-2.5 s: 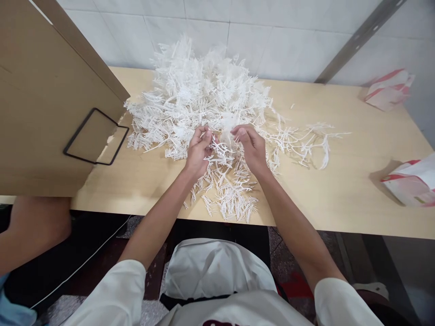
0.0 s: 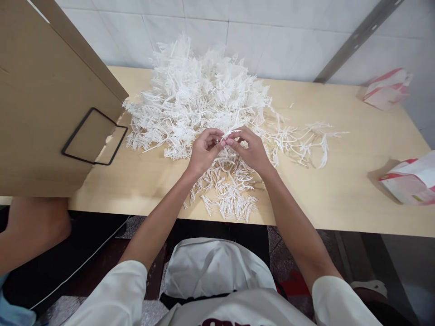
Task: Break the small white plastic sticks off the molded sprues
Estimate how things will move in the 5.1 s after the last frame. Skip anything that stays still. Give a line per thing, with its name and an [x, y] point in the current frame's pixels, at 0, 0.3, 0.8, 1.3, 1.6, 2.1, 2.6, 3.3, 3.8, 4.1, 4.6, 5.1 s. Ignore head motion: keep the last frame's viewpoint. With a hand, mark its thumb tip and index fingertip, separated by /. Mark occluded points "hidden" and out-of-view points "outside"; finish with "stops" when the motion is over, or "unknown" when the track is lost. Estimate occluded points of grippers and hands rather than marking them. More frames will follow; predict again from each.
white branched plastic sprue: [230, 145] [228, 151] [229, 149] [227, 149] [227, 151] [225, 151] stops
left hand: [229, 143]/[224, 135] [231, 145]/[228, 142] [232, 146]/[229, 148] [226, 138]/[221, 142] [224, 137]/[221, 140] [227, 140]/[221, 145] [226, 139]/[220, 143] [227, 138]/[221, 140] [226, 139]/[219, 143] [227, 138]/[220, 138] [224, 145]/[222, 146] [224, 137]/[218, 138]
right hand: [228, 142]/[228, 142] [229, 142]/[227, 142] [230, 141]/[230, 144] [235, 134]/[234, 137] [231, 138]/[229, 136] [222, 143]/[225, 151] [226, 140]/[226, 151] [227, 140]/[228, 135] [223, 146]/[223, 151] [226, 142]/[225, 146] [222, 149]/[222, 152] [226, 144]/[223, 148]

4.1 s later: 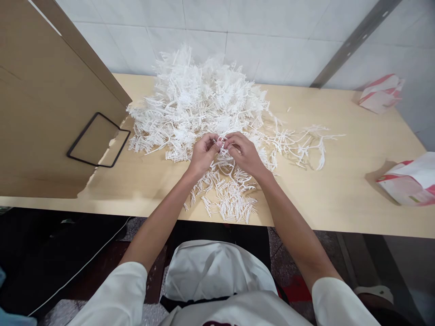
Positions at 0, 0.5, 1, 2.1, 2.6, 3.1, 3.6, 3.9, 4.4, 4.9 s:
left hand: [226, 141]/[220, 141] [224, 147]/[221, 148] [223, 140]/[218, 141] [225, 142]/[219, 146] [228, 142]/[224, 147] [230, 149]/[223, 154] [227, 145]/[223, 147] [220, 139]/[216, 147] [203, 130]/[203, 137] [207, 126]/[211, 140]
right hand: [225, 145]/[225, 149] [222, 151]/[222, 155] [226, 147]/[223, 151] [221, 153]/[222, 157] [228, 144]/[226, 150] [226, 148]/[228, 154] [224, 148]/[225, 155] [225, 147]/[226, 155] [240, 134]/[236, 138] [230, 141]/[227, 140]

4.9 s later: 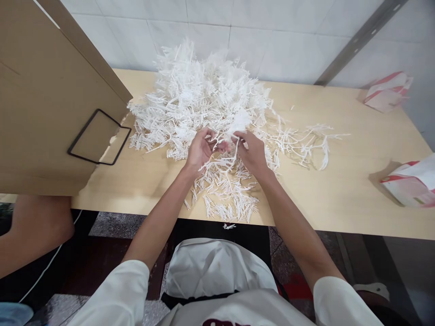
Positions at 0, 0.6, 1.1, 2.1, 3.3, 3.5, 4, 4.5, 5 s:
white branched plastic sprue: [226, 156] [244, 165] [248, 156] [236, 139] [229, 142] [229, 145] [236, 149] [242, 140] [240, 140]
left hand: [209, 123]/[213, 138] [234, 157]/[238, 146] [226, 133]/[235, 134] [233, 118]/[229, 124] [225, 123]/[217, 121] [231, 122]/[223, 116] [231, 124]/[224, 123] [244, 130]/[238, 122] [239, 138]/[239, 125]
right hand: [232, 139]/[229, 138] [243, 131]/[235, 128] [250, 124]/[256, 133] [243, 136]/[236, 135] [239, 144]/[232, 146] [233, 145]/[232, 140] [231, 153]/[234, 155] [241, 138]/[242, 130] [239, 136]/[236, 135]

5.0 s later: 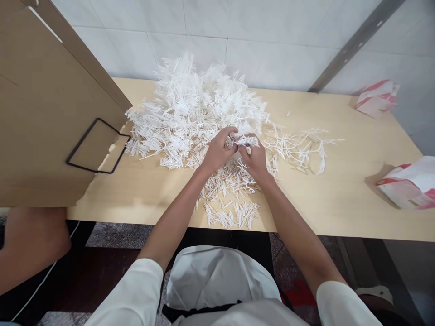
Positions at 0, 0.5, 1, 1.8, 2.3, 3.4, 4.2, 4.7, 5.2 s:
white branched plastic sprue: [239, 147] [240, 142] [234, 153] [231, 160] [229, 157] [230, 164] [226, 163] stops
left hand: [238, 145]/[238, 132] [225, 131]/[230, 127] [233, 148]/[227, 144] [231, 147]/[225, 153] [232, 148]/[225, 153] [237, 149]/[231, 151] [229, 146]/[227, 148] [224, 141]/[219, 143] [232, 147]/[223, 153]
right hand: [239, 144]/[235, 143] [242, 142]/[239, 139] [227, 155]/[230, 146] [234, 144]/[230, 139] [236, 142]/[232, 146] [234, 139]/[233, 150] [233, 140]/[234, 151] [244, 134]/[241, 140] [230, 144]/[229, 150]

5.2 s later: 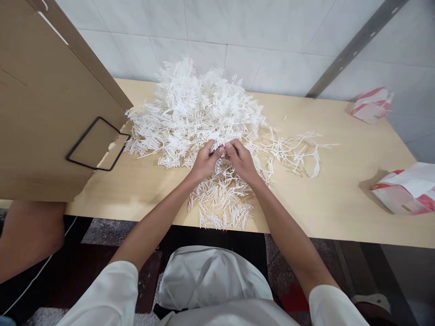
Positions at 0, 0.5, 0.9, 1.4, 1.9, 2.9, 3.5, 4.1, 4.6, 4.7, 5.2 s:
white branched plastic sprue: [222, 161] [221, 164] [214, 162] [205, 153] [201, 148] [199, 147] [226, 175] [221, 178] [224, 181] [225, 181] [224, 176]
heap of small white plastic sticks: [222, 201] [222, 201] [222, 201] [222, 201] [236, 182] [268, 165] stops
left hand: [227, 148]/[219, 154] [227, 148]/[222, 150] [211, 138]/[208, 140] [194, 129]/[191, 129] [183, 125]/[180, 125] [174, 120]/[174, 130] [225, 145]/[219, 151] [226, 148]/[220, 155] [229, 150]/[220, 155] [232, 151]/[220, 156] [225, 145]/[220, 149]
right hand: [226, 144]/[225, 151] [227, 143]/[225, 154] [242, 133]/[238, 146] [247, 156]/[238, 152] [195, 214]/[187, 202] [193, 206]/[184, 197] [235, 142]/[229, 142] [222, 152]/[222, 160] [226, 152]/[225, 157] [227, 153]/[226, 158] [232, 146]/[228, 145]

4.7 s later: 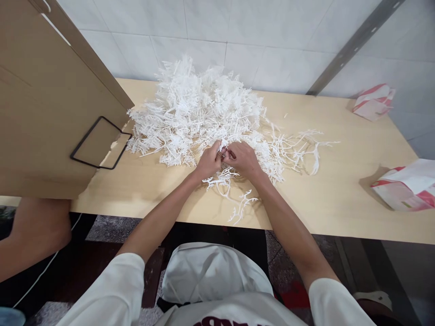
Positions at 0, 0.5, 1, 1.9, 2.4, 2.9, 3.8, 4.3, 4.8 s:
white branched plastic sprue: [225, 178] [224, 174] [223, 176] [225, 174] [227, 179] [230, 176] [233, 174] stops
left hand: [232, 149]/[221, 154] [225, 143]/[220, 147] [229, 147]/[222, 153] [225, 143]/[220, 149] [224, 146]/[218, 151] [227, 150]/[225, 149] [228, 149]/[226, 148] [225, 155]/[224, 155] [227, 151]/[226, 150]
right hand: [227, 151]/[226, 156] [232, 144]/[228, 143] [223, 152]/[225, 158] [228, 150]/[224, 151] [225, 153]/[228, 163] [236, 142]/[234, 141] [229, 152]/[232, 144] [229, 158]/[229, 155] [229, 150]/[229, 150]

